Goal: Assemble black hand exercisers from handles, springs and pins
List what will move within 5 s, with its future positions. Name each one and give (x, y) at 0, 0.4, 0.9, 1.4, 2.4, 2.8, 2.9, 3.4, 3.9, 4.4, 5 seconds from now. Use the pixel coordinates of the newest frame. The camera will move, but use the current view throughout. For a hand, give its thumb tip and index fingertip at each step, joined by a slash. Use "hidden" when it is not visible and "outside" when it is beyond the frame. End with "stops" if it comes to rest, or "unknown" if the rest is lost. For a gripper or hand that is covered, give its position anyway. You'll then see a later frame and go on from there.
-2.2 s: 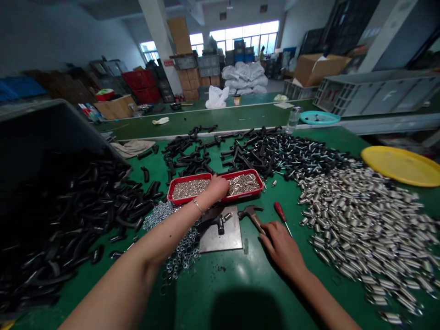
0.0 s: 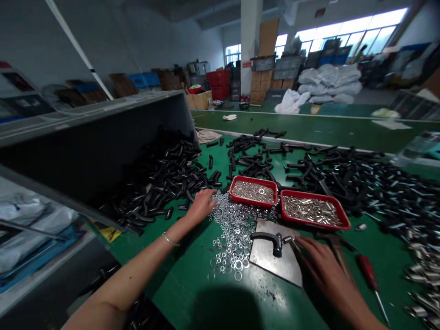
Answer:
black handle with spring: (274, 241) (278, 241) (284, 238) (297, 267) (299, 264) (282, 254) (278, 252) (264, 244) (264, 244) (264, 244) hidden
black hooked handle: hidden hidden (216, 179) (273, 253) (281, 238) (284, 261) (282, 261) (276, 260) stops
left hand: (218, 202)/(220, 195) (231, 188)/(232, 186) (219, 188)/(217, 173) (283, 229)/(288, 240) (286, 239)/(286, 231) (293, 282)/(279, 251) (290, 281)/(276, 250) (292, 209)/(291, 211) (288, 204)/(290, 205) (269, 226)/(271, 225) (282, 242)/(280, 245)
right hand: (305, 258)/(298, 242) (294, 245)/(295, 243) (303, 234)/(299, 233) (301, 241)/(299, 243) (300, 244)/(298, 249) (291, 258)/(285, 260) (286, 257)/(282, 262) (305, 212)/(307, 213) (311, 208)/(308, 208) (304, 243)/(299, 242) (297, 239)/(296, 241)

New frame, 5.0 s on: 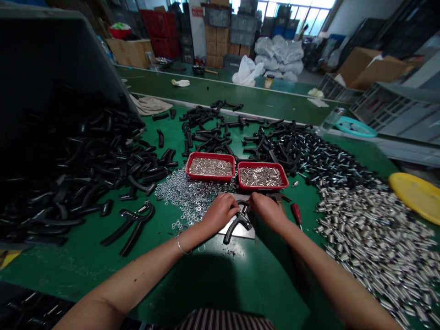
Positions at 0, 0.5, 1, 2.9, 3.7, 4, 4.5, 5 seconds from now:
wooden-handled claw hammer: (294, 252) (291, 239) (274, 221) hidden (281, 245) stops
red-handled awl: (298, 218) (298, 218) (298, 218) (263, 195) (245, 197) (242, 187) (281, 200) (279, 203)
black hooked handle: (235, 224) (234, 223) (244, 220) (222, 215) (224, 220) (225, 221) (226, 218) (226, 218)
left hand: (238, 207)/(237, 210) (238, 208)/(235, 210) (241, 226)/(243, 212) (233, 217)/(231, 205) (231, 217)/(230, 206) (231, 217)/(230, 206) (202, 166)/(202, 168) (203, 164)/(203, 165)
right hand: (251, 202)/(250, 204) (278, 213)/(285, 212) (275, 224)/(274, 224) (255, 193)/(253, 190) (243, 199)/(247, 199) (247, 186)/(243, 192) (277, 189)/(277, 189) (219, 170)/(220, 169)

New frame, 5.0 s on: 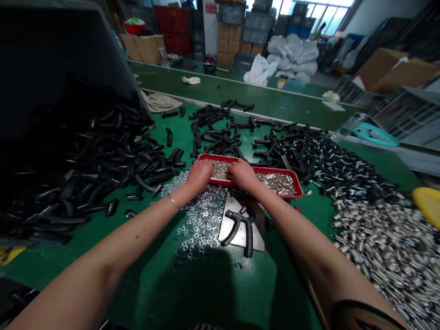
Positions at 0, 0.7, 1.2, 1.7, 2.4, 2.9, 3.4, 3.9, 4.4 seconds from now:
wooden-handled claw hammer: (307, 277) (307, 277) (307, 277) (307, 277) (301, 267) (297, 262) (277, 243) (293, 246) (292, 241)
left hand: (212, 167)/(213, 169) (215, 167)/(217, 167) (245, 216)/(241, 216) (238, 226)/(247, 220) (216, 172)/(220, 172) (215, 166)/(218, 166) (232, 193)/(232, 196) (248, 202)/(248, 204) (250, 207)/(249, 207)
right hand: (229, 175)/(230, 174) (233, 169)/(231, 170) (261, 218)/(261, 220) (246, 220)/(245, 221) (268, 229)/(265, 222) (295, 265)/(290, 260) (274, 245)/(279, 255) (286, 248)/(282, 256) (285, 244)/(282, 245)

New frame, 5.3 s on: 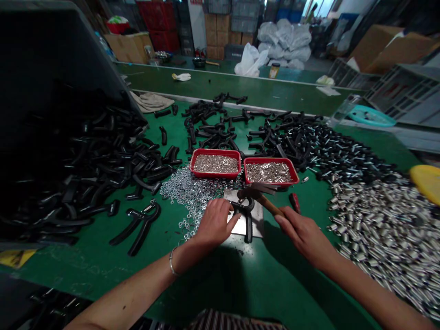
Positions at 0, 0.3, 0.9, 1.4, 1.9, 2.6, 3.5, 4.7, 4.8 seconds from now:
wooden-handled claw hammer: (276, 212) (273, 220) (288, 239) (305, 251) stops
black handle with spring: (248, 226) (241, 229) (190, 233) (136, 237) stops
black hooked handle: (235, 210) (235, 207) (180, 218) (123, 229) stops
black plastic handle: hidden hidden hidden hidden hidden hidden (245, 233) (251, 228) (254, 227)
silver coil spring: hidden hidden hidden hidden (306, 196) (238, 232) (252, 224) (258, 211) (259, 211)
left hand: (240, 215)/(233, 211) (234, 217)/(231, 215) (140, 214)/(141, 206) (185, 204)/(190, 206) (191, 214)/(199, 213) (213, 215)/(215, 212) (230, 231)/(241, 224) (258, 231)/(257, 215) (264, 233)/(265, 223)
right hand: (274, 217)/(277, 223) (277, 225)/(276, 233) (294, 254)/(291, 240) (317, 190)/(310, 186) (306, 199)/(305, 198) (246, 229)/(246, 228) (256, 222)/(253, 221) (258, 211)/(258, 209) (260, 212)/(258, 210)

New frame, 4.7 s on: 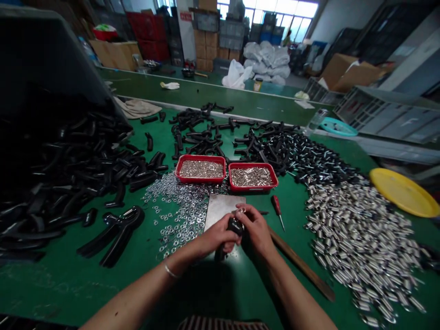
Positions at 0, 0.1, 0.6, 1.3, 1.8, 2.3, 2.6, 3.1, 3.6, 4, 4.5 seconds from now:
black plastic handle: (232, 229) (235, 228) (213, 206) (208, 202) (223, 215) (219, 213) (217, 216) (221, 211) (197, 190) (168, 181) (208, 207)
silver coil spring: (239, 213) (239, 213) (208, 182) (204, 185) (219, 197) (213, 191) (212, 192) (215, 187) (182, 172) (143, 162) (203, 183)
black-knobbed adjusting screw: hidden hidden hidden hidden hidden hidden hidden (260, 191) (236, 215) (230, 223) (222, 236)
left hand: (239, 231)/(239, 217) (243, 232)/(246, 223) (215, 186)/(217, 188) (213, 186)/(217, 189) (225, 200)/(226, 201) (221, 195)/(224, 198) (219, 192)/(222, 197) (224, 188)/(223, 193) (193, 172)/(194, 177) (155, 159)/(163, 162) (212, 183)/(214, 188)
right hand: (239, 213)/(240, 212) (241, 213)/(239, 212) (242, 207)/(239, 206) (226, 200)/(226, 200) (229, 210)/(230, 210) (233, 216)/(228, 202) (294, 186)/(288, 183) (278, 187)/(277, 186) (239, 216)/(236, 216) (186, 258)/(179, 257) (229, 234)/(227, 225)

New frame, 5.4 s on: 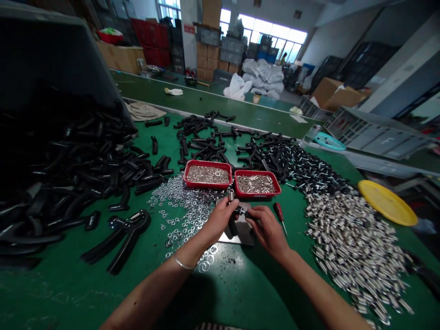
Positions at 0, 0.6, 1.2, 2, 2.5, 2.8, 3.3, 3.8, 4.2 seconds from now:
wooden-handled claw hammer: (292, 258) (292, 258) (292, 258) (292, 258) (292, 258) (292, 258) (292, 258) (276, 236) (275, 231)
black plastic handle: (233, 220) (234, 212) (236, 218) (253, 244) (256, 239) (246, 237) (233, 233) (234, 228) (234, 228)
silver coil spring: (231, 195) (235, 198) (238, 199) (248, 219) (253, 225) (242, 225) (242, 216) (246, 224) (246, 224)
black-knobbed adjusting screw: (246, 214) (243, 212) (244, 215) (252, 234) (252, 234) (244, 235) (240, 236) (237, 236) (237, 236)
left hand: (240, 199)/(240, 201) (240, 204)/(237, 207) (241, 205)/(238, 208) (257, 230)/(256, 226) (260, 232)/(257, 225) (248, 238)/(245, 228) (242, 223)/(240, 223) (248, 187)/(249, 189) (254, 184)/(254, 185)
right hand: (250, 221)/(247, 213) (246, 211)/(244, 224) (244, 213)/(237, 229) (263, 247)/(257, 254) (274, 249)/(263, 244) (264, 258)/(258, 246) (271, 244)/(267, 240) (286, 243)/(281, 238) (283, 239)/(280, 237)

